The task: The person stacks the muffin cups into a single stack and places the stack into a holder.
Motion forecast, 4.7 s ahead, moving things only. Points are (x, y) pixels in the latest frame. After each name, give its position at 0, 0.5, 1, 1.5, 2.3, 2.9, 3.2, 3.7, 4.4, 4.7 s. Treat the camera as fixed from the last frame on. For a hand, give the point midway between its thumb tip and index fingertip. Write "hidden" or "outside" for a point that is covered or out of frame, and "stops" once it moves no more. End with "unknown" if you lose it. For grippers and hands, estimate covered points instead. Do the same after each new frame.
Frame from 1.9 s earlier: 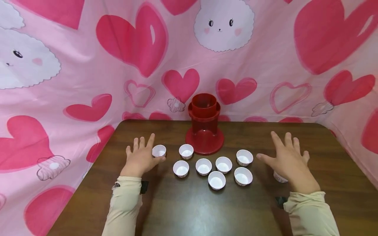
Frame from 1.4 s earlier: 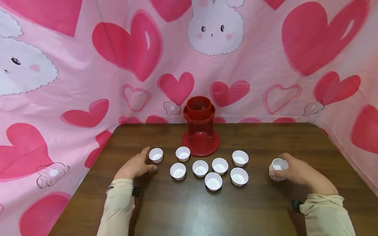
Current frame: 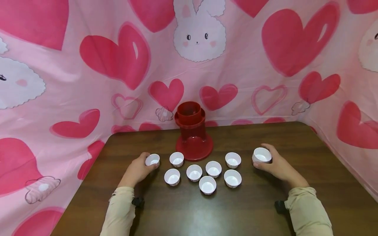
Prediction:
white muffin cup: (152, 161) (154, 151) (188, 148) (226, 143) (256, 146) (264, 148) (263, 153) stops
left hand: (152, 162) (153, 151) (188, 148) (226, 142) (257, 146) (266, 148) (265, 153) (263, 154) (247, 143) (215, 149)

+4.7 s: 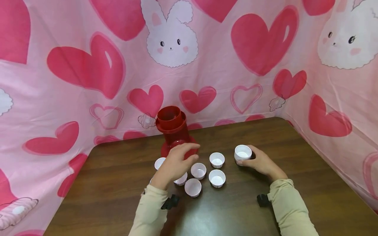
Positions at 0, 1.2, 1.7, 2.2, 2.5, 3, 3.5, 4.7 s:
white muffin cup: (157, 184) (155, 182) (156, 183) (158, 180) (155, 178) (179, 221) (179, 221) (185, 208)
left hand: (198, 152) (152, 186) (155, 190) (160, 185) (157, 181) (161, 185) (171, 195) (193, 209)

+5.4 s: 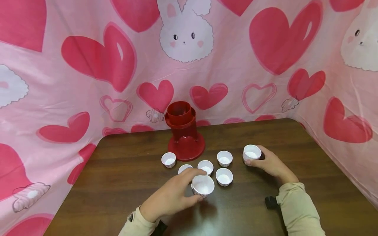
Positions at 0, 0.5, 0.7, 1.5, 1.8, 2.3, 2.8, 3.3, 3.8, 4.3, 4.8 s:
white muffin cup: (203, 186) (208, 160) (215, 155) (247, 142) (253, 146) (257, 147) (259, 150) (258, 153) (256, 153) (253, 151) (253, 153)
left hand: (204, 189) (208, 160) (215, 154) (245, 141) (251, 146) (256, 147) (257, 149) (255, 151) (244, 147) (174, 150) (168, 158)

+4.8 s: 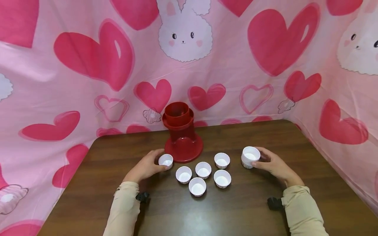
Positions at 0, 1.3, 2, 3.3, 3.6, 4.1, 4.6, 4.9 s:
white muffin cup: (166, 161) (165, 156) (165, 155) (195, 146) (209, 142) (227, 142) (247, 146) (252, 150)
left hand: (165, 159) (164, 157) (164, 155) (194, 147) (208, 143) (228, 141) (248, 146) (254, 150)

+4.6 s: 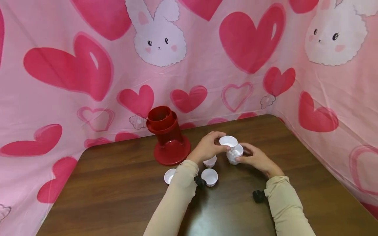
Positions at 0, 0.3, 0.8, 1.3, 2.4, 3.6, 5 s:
white muffin cup: (228, 143) (233, 146) (239, 146) (238, 146) (235, 150) stops
left hand: (229, 143) (234, 146) (241, 147) (239, 146) (233, 151) (182, 168) (173, 173)

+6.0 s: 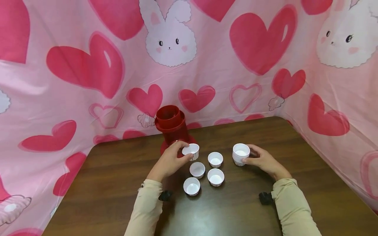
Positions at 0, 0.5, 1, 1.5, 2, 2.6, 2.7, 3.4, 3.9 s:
white muffin cup: (191, 152) (205, 147) (225, 146) (230, 143) (235, 144) (241, 148) (241, 148) (241, 151) (241, 152)
left hand: (191, 153) (206, 147) (226, 146) (231, 145) (236, 145) (243, 148) (243, 148) (241, 152) (239, 152)

